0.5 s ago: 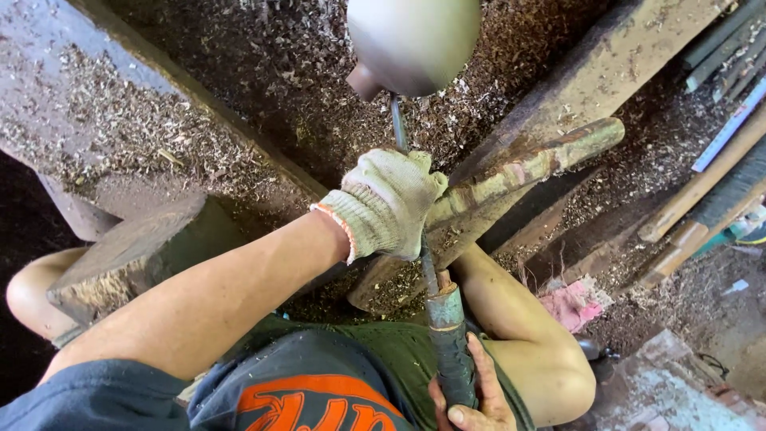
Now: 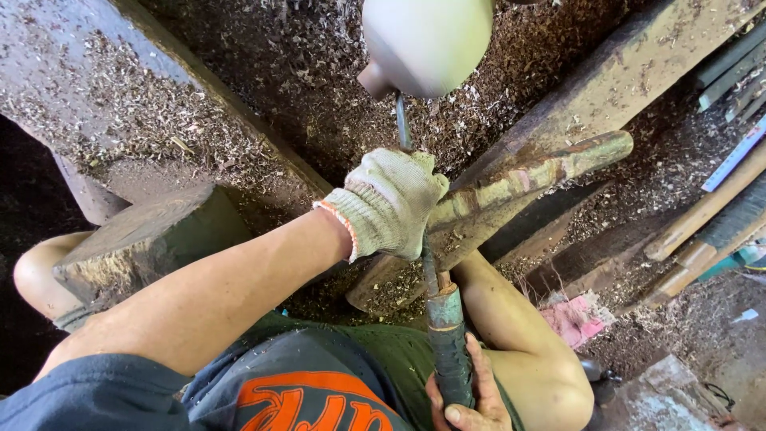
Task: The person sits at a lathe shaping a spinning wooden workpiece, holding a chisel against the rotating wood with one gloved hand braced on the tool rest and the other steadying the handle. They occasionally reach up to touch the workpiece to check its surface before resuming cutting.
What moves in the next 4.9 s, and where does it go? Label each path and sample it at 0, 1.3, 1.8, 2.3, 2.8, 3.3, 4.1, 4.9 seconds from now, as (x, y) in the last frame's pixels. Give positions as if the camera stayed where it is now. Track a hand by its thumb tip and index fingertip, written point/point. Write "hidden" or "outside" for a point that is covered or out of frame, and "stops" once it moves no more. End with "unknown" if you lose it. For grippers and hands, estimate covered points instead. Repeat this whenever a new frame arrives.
long turning chisel with wrapped handle: (431, 278) (419, 288) (408, 292) (424, 286) (434, 276) (481, 304) (457, 289) (433, 266)
wooden tool rest bar with holes: (443, 212) (443, 212) (443, 212) (443, 212) (443, 212) (443, 212) (292, 228) (284, 253)
left hand: (408, 244)/(419, 197) (402, 232)/(416, 203) (401, 231)/(421, 196) (408, 230)/(419, 200) (405, 238)/(414, 197) (398, 101)/(321, 11) (259, 246)/(245, 223) (389, 225)/(382, 194)
right hand: (452, 417)/(471, 337) outside/(451, 369) outside/(434, 368) (425, 430)/(458, 359) (456, 409)/(477, 338) (526, 373)/(525, 349) (511, 418)/(509, 336) (480, 411)/(490, 310)

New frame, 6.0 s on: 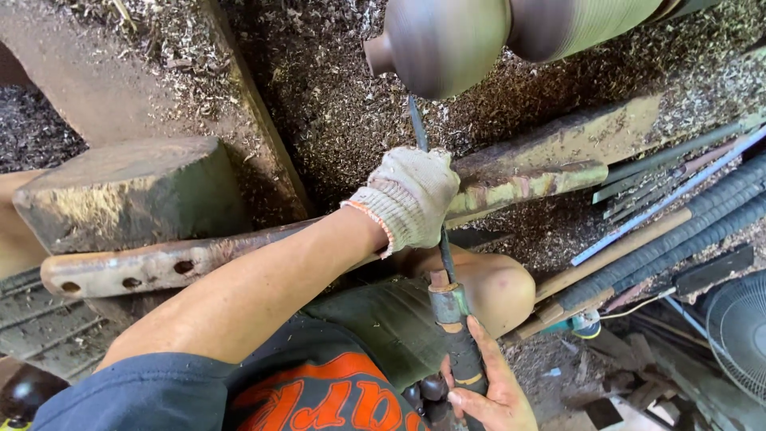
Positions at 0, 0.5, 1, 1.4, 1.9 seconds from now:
long turning chisel with wrapped handle: (450, 271) (453, 272) (437, 278) (432, 279) (453, 270)
right hand: (455, 399)/(471, 320) (456, 400)/(472, 325) (419, 399)/(435, 336) (407, 397)/(428, 330) (453, 398)/(465, 326)

